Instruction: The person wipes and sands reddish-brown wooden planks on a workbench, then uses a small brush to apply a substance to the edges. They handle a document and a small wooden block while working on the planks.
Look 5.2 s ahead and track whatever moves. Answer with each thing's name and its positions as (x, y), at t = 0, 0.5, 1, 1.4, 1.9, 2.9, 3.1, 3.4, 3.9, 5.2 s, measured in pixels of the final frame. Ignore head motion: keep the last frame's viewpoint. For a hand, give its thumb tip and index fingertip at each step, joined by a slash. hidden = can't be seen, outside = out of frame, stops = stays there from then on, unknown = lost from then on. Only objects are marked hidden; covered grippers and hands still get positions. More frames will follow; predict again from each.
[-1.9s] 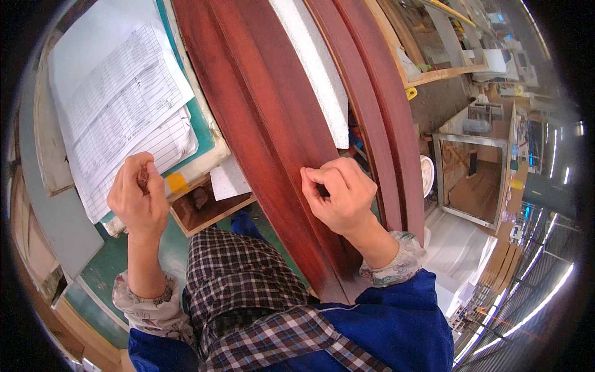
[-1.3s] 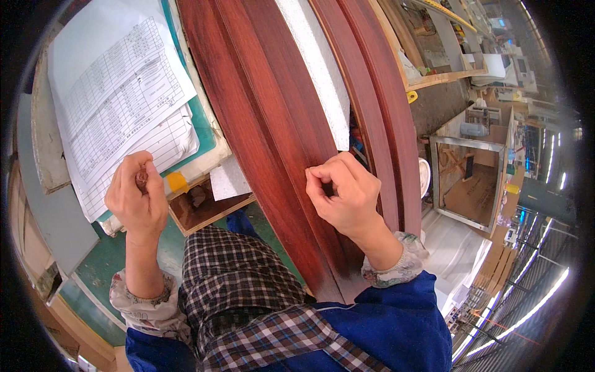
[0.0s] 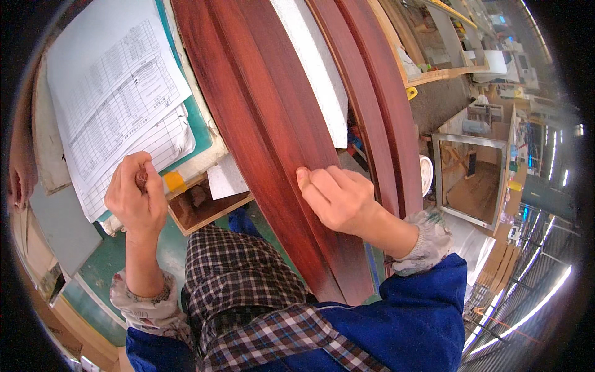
small brown block of wood filler: (141, 178) (141, 181) (143, 180) (143, 180) (184, 158) (276, 121) (274, 120) (276, 121) (279, 120) (280, 120)
left hand: (145, 160)/(146, 158) (145, 163)/(146, 160) (148, 165)/(148, 162) (147, 165)/(148, 163) (200, 196)/(205, 183) (280, 114)/(285, 87) stops
right hand: (307, 177)/(311, 180) (309, 180)/(310, 181) (314, 194)/(314, 190) (311, 185)/(310, 182) (309, 212)/(309, 182) (279, 220)/(302, 167) (283, 230)/(304, 178) (281, 223)/(301, 171) (311, 212)/(321, 188) (309, 174)/(312, 174)

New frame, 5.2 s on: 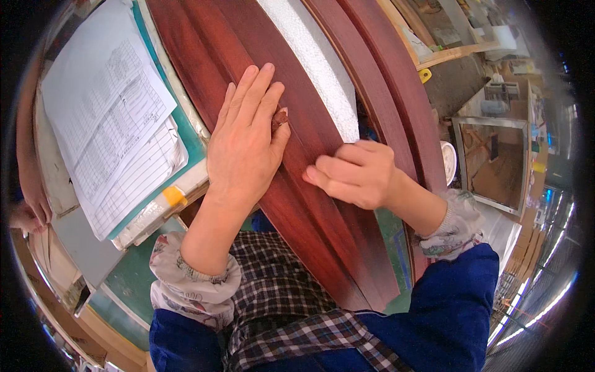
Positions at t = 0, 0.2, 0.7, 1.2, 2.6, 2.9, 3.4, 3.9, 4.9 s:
small brown block of wood filler: (280, 119) (280, 119) (282, 119) hidden (274, 118) (274, 119) (271, 120) (274, 120) (291, 231)
right hand: (318, 175)/(321, 175) (323, 197)/(334, 190) (315, 185)/(323, 185) (308, 178)/(318, 180) (285, 250)/(308, 181) (289, 259)/(313, 192) (277, 242)/(298, 172) (293, 257)/(313, 196) (351, 260)/(366, 236)

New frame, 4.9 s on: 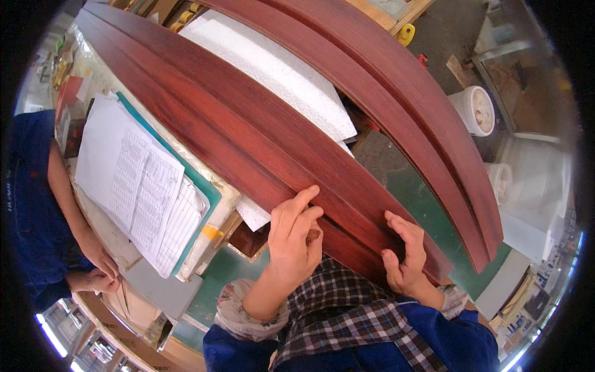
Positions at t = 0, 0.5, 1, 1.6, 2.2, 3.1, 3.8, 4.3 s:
small brown block of wood filler: (311, 236) (291, 212) (299, 227) (296, 222) (307, 232) (301, 229) (307, 239) (301, 229)
left hand: (307, 216)/(316, 208) (291, 199)/(301, 191) (300, 218)/(308, 205) (296, 215)/(305, 201) (309, 227)/(315, 208) (293, 220)/(307, 207) (302, 229)/(314, 217) (301, 226)/(312, 213)

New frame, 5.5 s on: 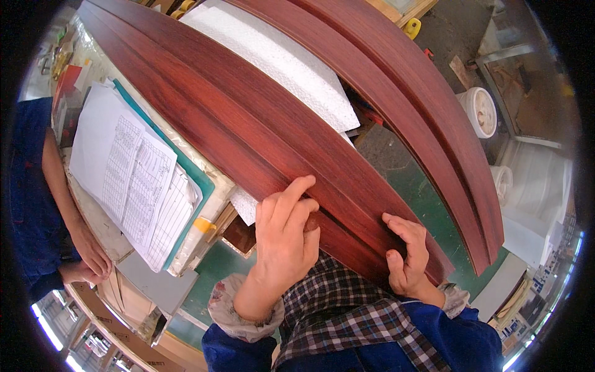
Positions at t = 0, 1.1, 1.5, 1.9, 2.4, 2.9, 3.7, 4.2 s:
small brown block of wood filler: (311, 224) (279, 213) (275, 202) (277, 204) (276, 205) (278, 207) (279, 207) (271, 212)
left hand: (303, 225)/(313, 208) (283, 193)/(277, 176) (283, 181)/(271, 166) (281, 183)/(270, 167) (280, 182)/(271, 168) (279, 182)/(271, 169) (282, 182)/(272, 168) (274, 186)/(261, 172)
right hand: (387, 250)/(392, 224) (318, 183)/(315, 174) (322, 190)/(316, 181) (325, 186)/(320, 176) (329, 190)/(319, 178) (325, 199)/(317, 189) (326, 194)/(318, 183) (331, 261)/(324, 209)

